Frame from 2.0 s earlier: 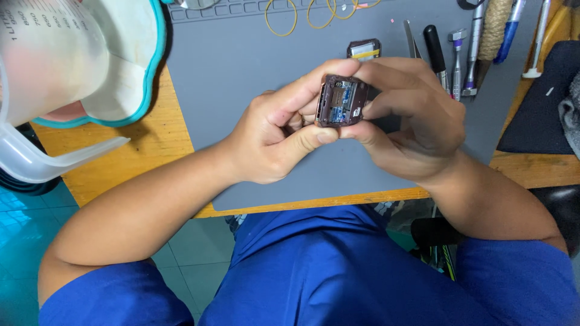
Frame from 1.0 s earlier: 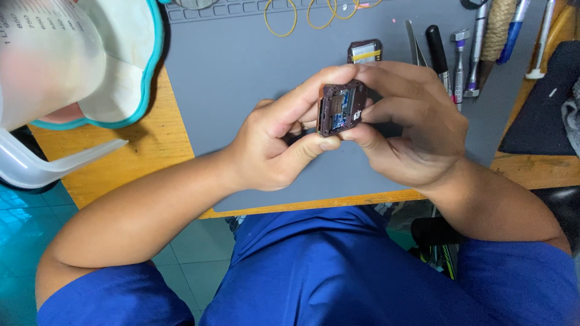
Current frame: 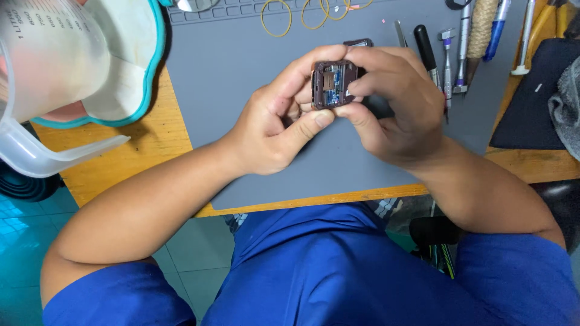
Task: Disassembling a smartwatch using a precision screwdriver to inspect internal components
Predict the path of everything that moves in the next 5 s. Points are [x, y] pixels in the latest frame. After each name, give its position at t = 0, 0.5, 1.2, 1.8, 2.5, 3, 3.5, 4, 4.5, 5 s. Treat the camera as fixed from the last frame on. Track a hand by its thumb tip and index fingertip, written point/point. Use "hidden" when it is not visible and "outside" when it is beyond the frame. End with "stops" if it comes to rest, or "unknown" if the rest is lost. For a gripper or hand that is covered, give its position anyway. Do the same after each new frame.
open maroon smartwatch body: [333, 84] [337, 76] [332, 71] [329, 73] [327, 71] [328, 73] [327, 70] [326, 75] stops
left hand: [330, 116]/[336, 51] [330, 103]/[341, 41] [326, 98]/[336, 40] [323, 100]/[336, 41] [321, 98]/[333, 39] [321, 101]/[334, 41] [322, 98]/[329, 36] [324, 104]/[324, 41] stops
right hand: [343, 104]/[355, 91] [338, 100]/[358, 79] [338, 96]/[350, 76] [331, 93]/[353, 81] [328, 93]/[349, 81] [332, 96]/[351, 83] [330, 90]/[350, 75] [332, 87]/[345, 83] [333, 85]/[346, 80] [333, 86]/[351, 75]

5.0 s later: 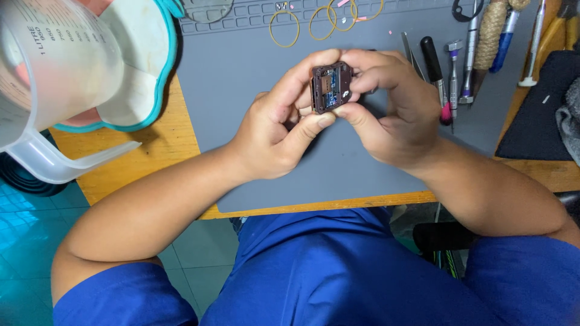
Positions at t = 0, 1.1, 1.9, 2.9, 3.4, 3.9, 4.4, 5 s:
open maroon smartwatch body: [331, 87] [331, 87] [331, 88] [331, 88] [327, 83] [312, 91] [315, 143] [335, 131]
left hand: [330, 117]/[330, 54] [327, 116]/[331, 54] [331, 114]/[329, 55] [331, 118]/[327, 55] [325, 114]/[327, 52] [304, 101]/[334, 70] [341, 161]/[341, 149] [341, 136]/[341, 127]
right hand: [338, 97]/[356, 87] [336, 100]/[351, 96] [336, 99]/[349, 99] [336, 100]/[350, 103] [334, 103]/[351, 91] [453, 69]/[433, 68] unknown

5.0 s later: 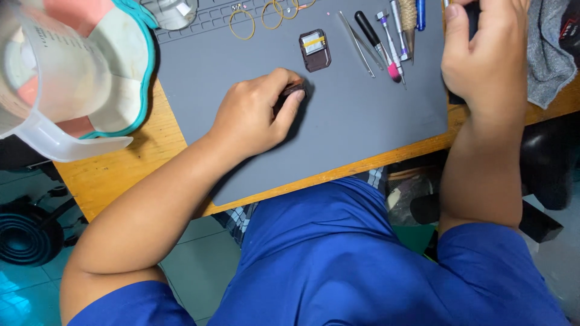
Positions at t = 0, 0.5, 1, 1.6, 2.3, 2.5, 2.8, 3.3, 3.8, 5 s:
open maroon smartwatch body: [292, 91] [289, 85] [281, 67] [272, 53] stops
silver precision screwdriver with purple collar: [391, 45] [383, 27] [374, 15] [311, 22] [310, 29] [309, 30] [307, 29] [303, 32] [303, 29] [294, 28]
left hand: [297, 94]/[297, 88] [296, 109]/[294, 54] [290, 93]/[268, 18] [285, 82]/[254, 2] [283, 85]/[258, 9] [283, 85]/[258, 9] [283, 84]/[259, 10] stops
right hand: [461, 12]/[463, 8] [384, 32]/[393, 29] outside [309, 3]/outside [305, 11]/outside [305, 10]/outside [302, 10]/outside [298, 17]/outside [298, 16]/outside [271, 50]/outside

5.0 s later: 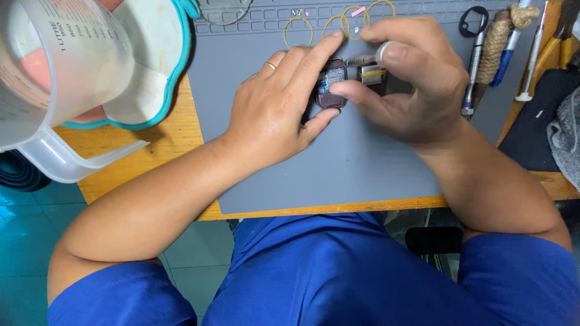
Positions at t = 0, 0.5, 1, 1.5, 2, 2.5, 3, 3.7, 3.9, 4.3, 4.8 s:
open maroon smartwatch body: [332, 84] [332, 83] [331, 84] [330, 84] [333, 84] [332, 89] [334, 94] [331, 97] [333, 98] [336, 93] [338, 88]
silver precision screwdriver with purple collar: [367, 59] [370, 54] [373, 54] [368, 62] [370, 63] [375, 76] [368, 72] [358, 67] [364, 65] [382, 61] [367, 68]
left hand: [333, 112]/[334, 36] [332, 114]/[335, 37] [331, 113]/[335, 38] [325, 109]/[339, 48] [325, 113]/[337, 45] [331, 120]/[338, 47] [333, 124]/[337, 51] [327, 124]/[337, 58] [331, 123]/[338, 56] [331, 121]/[340, 51] [331, 116]/[339, 43]
right hand: [338, 92]/[392, 53] [354, 67]/[396, 45] [346, 61]/[407, 39] [347, 66]/[370, 64] [353, 73]/[393, 58] [369, 72]/[397, 93] [353, 67]/[416, 71] [368, 63]/[388, 53] unknown

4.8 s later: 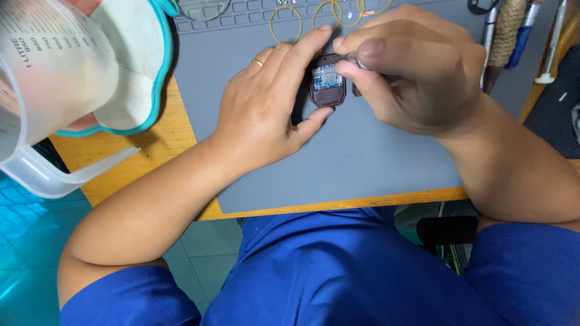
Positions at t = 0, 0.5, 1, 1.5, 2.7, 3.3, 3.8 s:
open maroon smartwatch body: [327, 81] [326, 81] [324, 81] [325, 87] [335, 97] [319, 79] [320, 82]
silver precision screwdriver with purple collar: [353, 59] [362, 48] [361, 54] [361, 58] [363, 64] [356, 56] [358, 50]
left hand: [323, 111]/[324, 32] [326, 111]/[318, 28] [328, 106]/[306, 55] [328, 113]/[305, 67] [408, 278]/[377, 255] [398, 180]/[369, 174] [394, 176]/[370, 167]
right hand: [340, 59]/[369, 56] [345, 56]/[379, 38] [347, 59]/[375, 48] [346, 66]/[386, 37] [346, 65]/[386, 60] [349, 64]/[376, 51] [350, 59]/[378, 44]

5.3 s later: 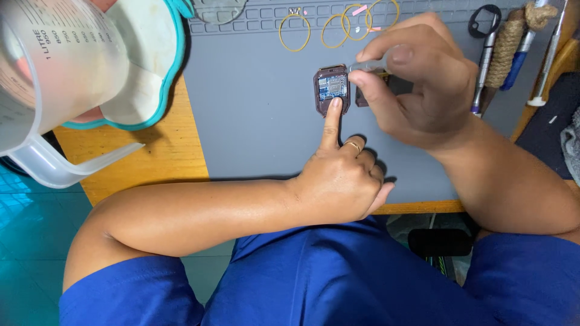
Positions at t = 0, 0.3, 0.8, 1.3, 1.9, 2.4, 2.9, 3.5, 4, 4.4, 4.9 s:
right hand: [357, 68]/[397, 64] [353, 75]/[397, 51] [359, 69]/[396, 54] [363, 69]/[388, 62] [354, 74]/[394, 55] [363, 72]/[391, 62] [360, 73]/[394, 54] [362, 70]/[389, 55] [356, 75]/[395, 49] [364, 74]/[390, 59] [359, 75]/[396, 51]

